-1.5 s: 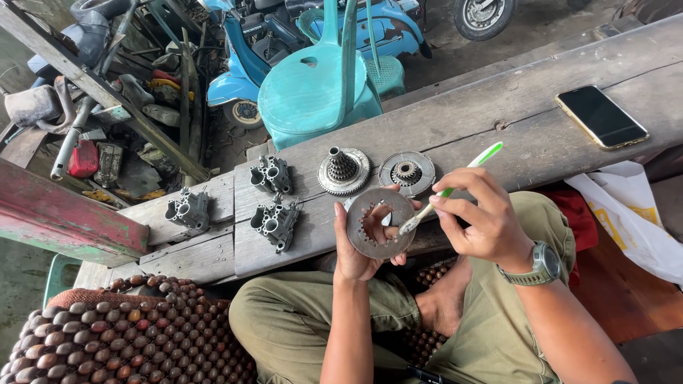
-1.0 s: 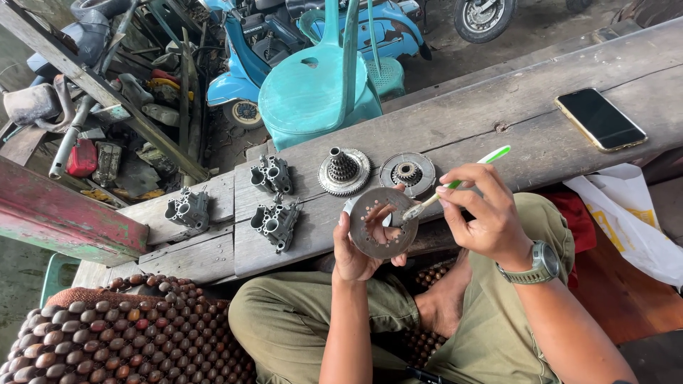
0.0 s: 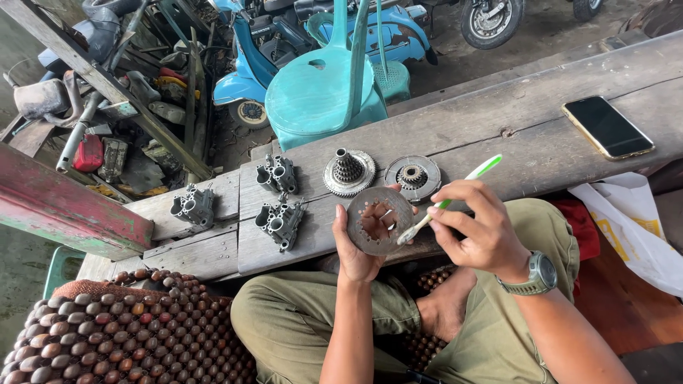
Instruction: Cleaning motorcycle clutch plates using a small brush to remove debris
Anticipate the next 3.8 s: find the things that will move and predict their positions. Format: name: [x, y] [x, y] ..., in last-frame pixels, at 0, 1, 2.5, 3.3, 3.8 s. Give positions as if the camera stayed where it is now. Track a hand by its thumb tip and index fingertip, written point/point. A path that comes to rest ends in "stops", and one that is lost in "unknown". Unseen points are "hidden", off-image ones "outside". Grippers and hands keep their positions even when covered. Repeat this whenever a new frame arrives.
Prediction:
left hand: [330, 208]/[396, 184] [329, 207]/[397, 182] [322, 207]/[381, 176] [334, 211]/[392, 176] [330, 207]/[383, 170]
right hand: [433, 215]/[431, 216] [437, 215]/[434, 216] [452, 196]/[444, 191] [444, 205]/[435, 191] [441, 208]/[445, 200]

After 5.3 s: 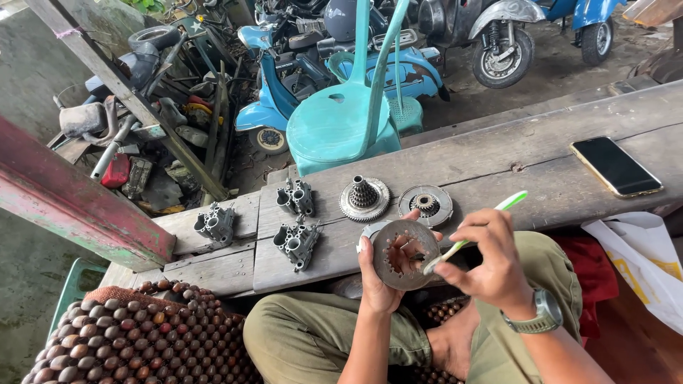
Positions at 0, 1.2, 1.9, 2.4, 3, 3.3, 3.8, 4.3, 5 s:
left hand: [357, 240]/[417, 211] [359, 239]/[419, 211] [362, 238]/[422, 210] [364, 239]/[420, 209] [372, 243]/[420, 212] [370, 244]/[422, 213] [360, 242]/[414, 212] stops
right hand: [437, 268]/[454, 240] [446, 253]/[465, 230] [445, 255]/[462, 234] [432, 271]/[448, 245] [437, 264]/[452, 241] [442, 258]/[458, 236] [430, 273]/[445, 247] [443, 259]/[458, 235] [442, 256]/[460, 234]

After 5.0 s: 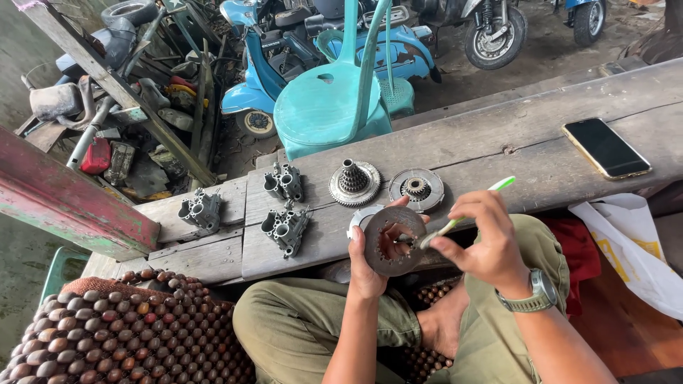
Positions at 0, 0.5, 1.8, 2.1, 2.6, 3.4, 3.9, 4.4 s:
green and white toothbrush: [465, 213] [458, 220] [457, 221] [465, 215] [452, 226] [458, 221] [469, 214] [459, 220]
right hand: [432, 241]/[451, 218] [424, 251]/[443, 228] [425, 256]/[444, 230] [433, 244]/[451, 222] [420, 259]/[439, 233] [424, 251]/[443, 228] [436, 238]/[457, 219] [427, 248]/[447, 227]

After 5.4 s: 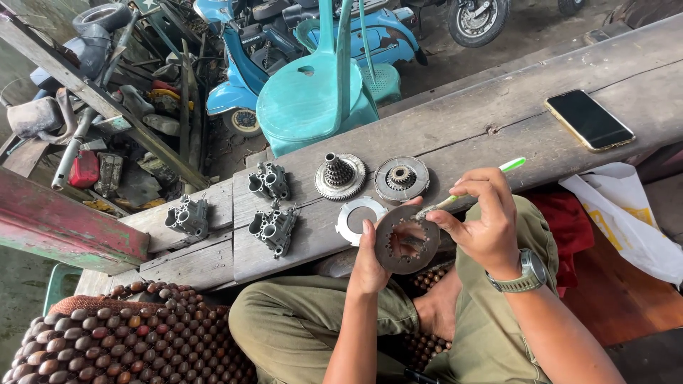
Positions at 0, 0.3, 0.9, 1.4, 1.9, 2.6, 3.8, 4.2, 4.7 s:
green and white toothbrush: [467, 189] [466, 190] [471, 188] [464, 188] [446, 202] [448, 202] [461, 190] [461, 192] [449, 203]
left hand: [364, 222]/[416, 199] [379, 219]/[435, 199] [361, 210]/[427, 202] [385, 230]/[432, 205] [399, 234]/[431, 200] [395, 238]/[425, 202] [379, 240]/[415, 200] [384, 243]/[418, 201] [395, 248]/[425, 206]
right hand: [429, 212]/[456, 195] [425, 213]/[454, 196] [456, 196]/[476, 182] [431, 206]/[456, 193] [417, 222]/[439, 204] [422, 222]/[443, 204] [436, 207]/[457, 192] [434, 209]/[455, 193] [425, 226]/[444, 203]

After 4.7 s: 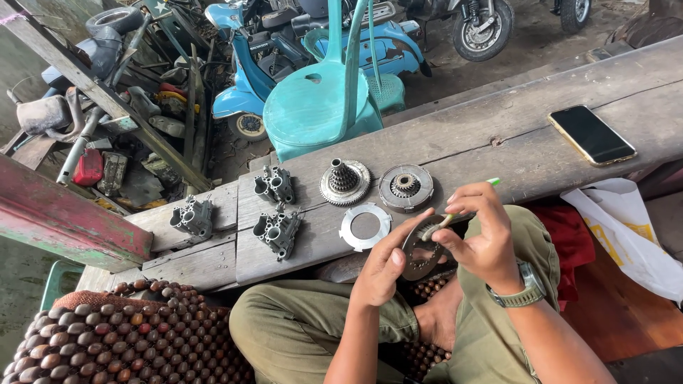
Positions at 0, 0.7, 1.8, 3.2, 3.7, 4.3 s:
brown toothed clutch plate: [423, 247] [425, 250] [426, 250] [423, 250] [425, 249] [408, 237]
green and white toothbrush: [456, 211] [460, 210] [467, 205] [468, 203] [466, 212] [477, 198]
left hand: [401, 253]/[431, 214] [403, 260]/[430, 214] [398, 248]/[436, 215] [397, 246]/[434, 217] [403, 236]/[442, 214] [359, 220]/[420, 201]
right hand: [431, 233]/[450, 212] [437, 231]/[455, 209] [440, 227]/[460, 205] [443, 224]/[465, 204] [432, 246]/[460, 214] [449, 215]/[465, 195]

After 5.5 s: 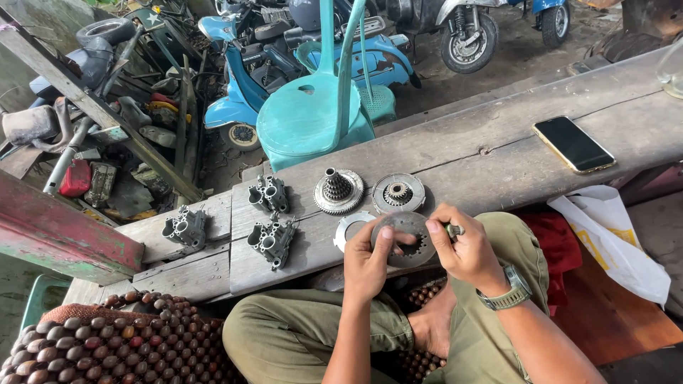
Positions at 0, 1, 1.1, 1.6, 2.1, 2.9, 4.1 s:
brown toothed clutch plate: [404, 239] [427, 240] [420, 247] [417, 244] [392, 219] [405, 237] [409, 240]
green and white toothbrush: [452, 229] [470, 216] [461, 222] [462, 218] [456, 204] [464, 206] [465, 209]
left hand: [391, 228]/[398, 215] [410, 251]/[427, 241] [408, 251]/[422, 233] [393, 231]/[420, 232] [374, 222]/[378, 210] [373, 225]/[391, 212] [387, 233]/[398, 220]
right hand: [431, 219]/[429, 229] [447, 212]/[442, 216] [437, 210]/[434, 225] [442, 212]/[435, 204] [447, 206]/[458, 194] [442, 210]/[449, 206] [443, 214]/[453, 212]

